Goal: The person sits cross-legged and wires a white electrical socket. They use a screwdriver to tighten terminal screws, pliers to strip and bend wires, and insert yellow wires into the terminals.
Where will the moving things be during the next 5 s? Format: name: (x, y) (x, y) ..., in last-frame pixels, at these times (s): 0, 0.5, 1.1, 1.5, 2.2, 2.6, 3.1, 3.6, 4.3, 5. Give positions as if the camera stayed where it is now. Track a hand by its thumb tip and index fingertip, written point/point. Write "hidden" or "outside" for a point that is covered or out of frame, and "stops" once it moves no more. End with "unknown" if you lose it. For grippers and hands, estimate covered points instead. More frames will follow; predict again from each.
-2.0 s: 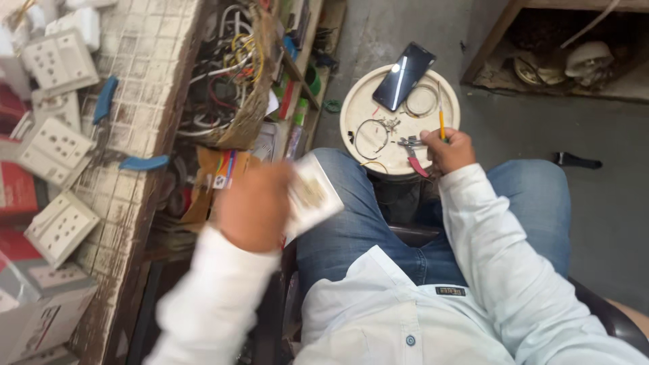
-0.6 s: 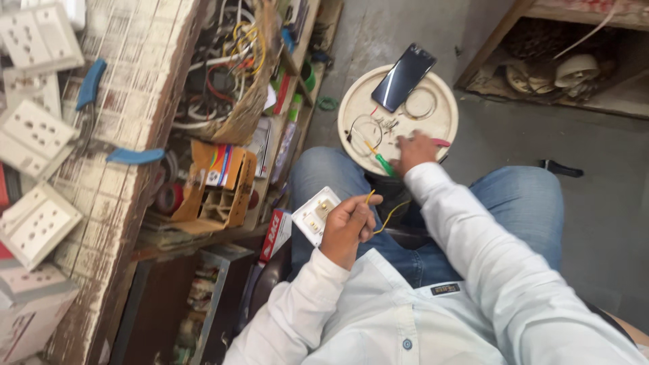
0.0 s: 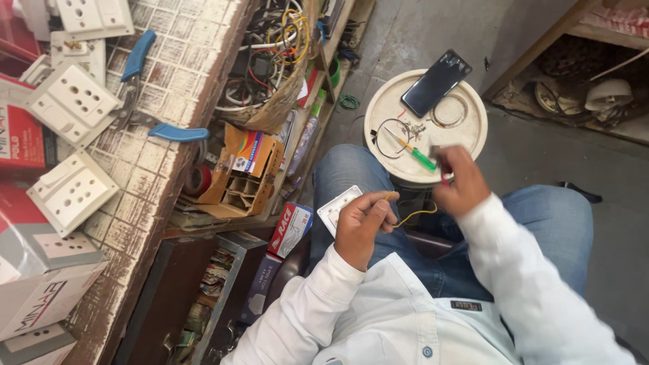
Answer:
white electrical socket: (340, 210) (340, 210) (340, 210) (340, 210) (340, 210) (340, 210) (340, 210) (353, 213) (359, 215) (360, 215)
red-handled wire stripper pliers: (444, 170) (412, 207) (408, 211) (420, 151) (430, 155) stops
long yellow wire: (410, 216) (403, 218) (400, 225) (412, 226) (405, 223) (405, 227) (465, 226) (417, 210) (415, 201) (413, 204)
left hand: (383, 204)/(396, 198) (386, 204)/(392, 192) (394, 205)/(380, 213) (388, 200)/(395, 213) (413, 232)/(411, 226) (398, 225)/(389, 241) (372, 224)/(365, 225) (349, 236)/(347, 221) (360, 237)/(353, 227) (354, 235)/(359, 224)
right hand: (438, 185)/(433, 155) (415, 227)/(409, 187) (413, 227)/(406, 197) (419, 172)/(428, 146) (410, 250)/(404, 248) (410, 236)/(436, 236) (390, 242)/(394, 233) (372, 239)/(372, 232) stops

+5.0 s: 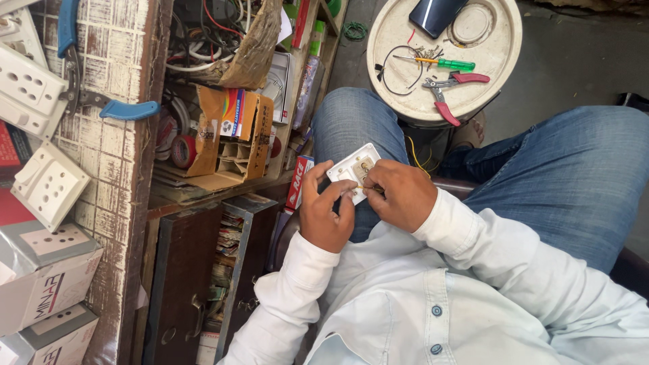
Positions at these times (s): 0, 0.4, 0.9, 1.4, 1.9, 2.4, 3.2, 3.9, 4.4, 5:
white electrical socket: (355, 172) (354, 173) (360, 172) (357, 141) (362, 140) (363, 139) (362, 139) (330, 149) (333, 149) (367, 158)
green and yellow screwdriver: (441, 63) (441, 63) (431, 63) (382, 125) (274, 211) (219, 238) (174, 271) (425, 94) (428, 87) (428, 87)
red-handled wire stripper pliers: (446, 90) (446, 90) (446, 90) (446, 90) (446, 90) (446, 90) (446, 90) (446, 90) (432, 94) (440, 79)
long yellow wire: (414, 154) (412, 142) (396, 190) (379, 162) (378, 164) (380, 162) (380, 164) (364, 159) (364, 159) (389, 201)
left hand: (348, 194)/(351, 182) (346, 191)/(354, 181) (356, 194)/(348, 170) (353, 164)/(345, 150) (357, 162)/(353, 154) (356, 160)/(354, 153) (354, 160)/(353, 149) (360, 175)/(345, 152) (400, 175)/(380, 185) (357, 192)/(351, 177)
right hand: (368, 194)/(372, 189) (376, 189)/(378, 182) (453, 74)/(449, 65) (440, 118)/(434, 103) (407, 163)/(381, 160) (398, 179)/(373, 170) (384, 178)/(395, 165) (451, 86)/(460, 74) (429, 131)/(439, 82) (426, 110)/(445, 66)

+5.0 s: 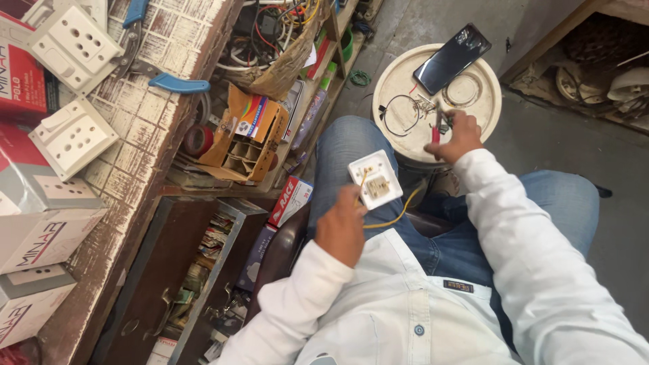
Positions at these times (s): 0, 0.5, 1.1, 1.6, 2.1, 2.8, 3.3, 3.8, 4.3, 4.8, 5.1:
white electrical socket: (375, 179) (353, 179) (351, 177) (359, 177) (370, 168) (370, 168) (370, 168) (380, 177) (371, 190) (371, 191) (378, 190)
red-handled wire stripper pliers: (439, 126) (358, 213) (356, 210) (364, 204) (376, 216) (383, 216) (432, 154) (407, 176) (409, 179) (408, 176) (412, 181)
long yellow wire: (393, 220) (338, 227) (338, 232) (341, 235) (353, 233) (357, 198) (377, 226) (392, 225) (396, 222) (397, 219) (406, 217)
left hand: (363, 209)/(359, 194) (324, 174)/(327, 165) (327, 187)/(320, 175) (328, 192)/(323, 181) (336, 205)/(330, 183) (381, 219)/(353, 213) (333, 192)/(338, 202) (369, 160)/(366, 153) (377, 168)/(378, 161) (377, 169)/(375, 155) (392, 171)/(378, 157)
right hand: (426, 149)/(446, 114) (371, 235)/(349, 212) (368, 235)/(344, 213) (371, 229)/(359, 217) (393, 242)/(373, 193) (392, 234)/(383, 196) (423, 180)/(433, 141) (398, 198)/(394, 161) (412, 206)/(405, 158) (418, 201)/(403, 162) (413, 202)/(405, 168)

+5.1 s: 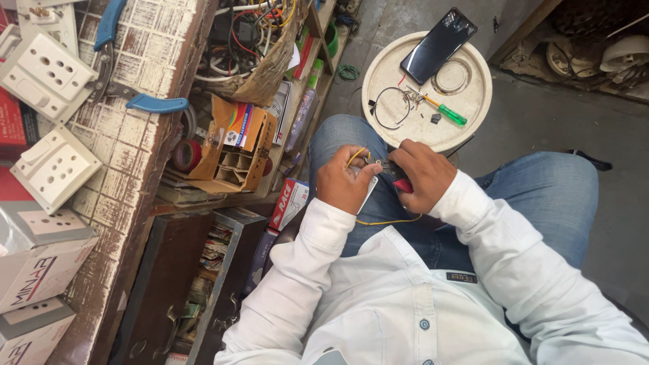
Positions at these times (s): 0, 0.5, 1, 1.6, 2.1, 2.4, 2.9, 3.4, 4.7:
white electrical socket: (365, 188) (362, 172) (373, 188) (354, 192) (348, 196) (349, 194) (345, 195) (347, 196) (352, 190)
red-handled wire stripper pliers: (398, 176) (388, 186) (416, 130) stops
long yellow wire: (383, 223) (369, 235) stops
left hand: (379, 166)/(364, 153) (378, 162)/(356, 146) (388, 174)/(356, 141) (353, 172)/(341, 156) (335, 178)/(332, 177) (328, 169)/(330, 186) (341, 181)/(343, 192) (338, 183)/(332, 178) (344, 187)/(342, 185)
right hand: (405, 195)/(392, 161) (389, 200)/(380, 172) (409, 151)/(427, 130) (351, 193)/(350, 175) (352, 187)/(351, 179) (355, 182)/(355, 176) (350, 184)/(351, 178) (349, 184)/(350, 177) (354, 183)/(351, 174)

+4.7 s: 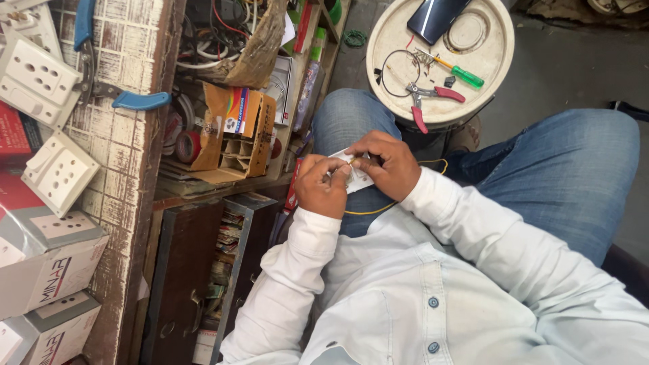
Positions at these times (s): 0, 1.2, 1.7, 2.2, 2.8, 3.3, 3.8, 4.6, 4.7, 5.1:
long yellow wire: (371, 212) (371, 212) (371, 212) (371, 212) (371, 212) (371, 212) (354, 214) (375, 243) (372, 239) (368, 221)
left hand: (346, 170)/(344, 168) (340, 173)/(343, 165) (340, 172)/(340, 164) (341, 174)/(339, 166) (338, 182)/(331, 158) (327, 180)/(314, 160) (335, 208)/(317, 182) (358, 230)/(356, 234) (360, 220)/(352, 222) (350, 223)/(336, 197)
right hand: (356, 165)/(352, 155) (358, 174)/(356, 169) (352, 172)/(356, 168) (351, 171)/(349, 167) (352, 172)/(344, 165) (358, 179)/(337, 144) (385, 209)/(374, 204) (378, 240)/(401, 226) (375, 232)/(403, 221) (372, 222)/(398, 212)

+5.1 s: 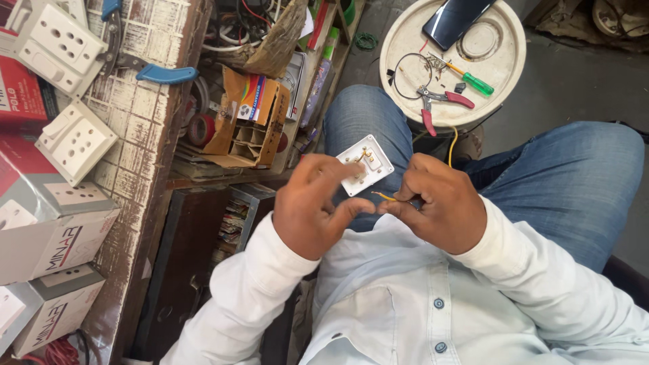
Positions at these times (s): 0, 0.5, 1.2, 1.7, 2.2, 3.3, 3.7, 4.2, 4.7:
white electrical socket: (363, 164) (358, 160) (362, 165) (364, 165) (364, 165) (364, 167) (367, 166) (370, 162) (355, 137)
green and yellow screwdriver: (465, 77) (465, 77) (465, 77) (465, 77) (465, 77) (465, 77) (465, 77) (461, 70) (449, 73)
long yellow wire: (391, 199) (378, 177) (415, 149) (417, 149) (418, 147) (415, 149) (415, 149) (407, 174) (390, 160)
left hand: (362, 210)/(349, 183) (340, 175)/(333, 170) (351, 176)/(350, 167) (353, 177)/(351, 170) (356, 179)/(350, 172) (359, 181)/(355, 172) (361, 183)/(354, 165) (366, 178)/(354, 160) (354, 149)/(346, 137)
right hand: (383, 211)/(410, 202) (375, 183)/(376, 177) (371, 182)/(373, 180) (371, 182)/(372, 178) (376, 182)/(375, 179) (377, 182)/(374, 176) (375, 178)/(374, 169) (471, 82)/(472, 72) (470, 86)/(457, 71)

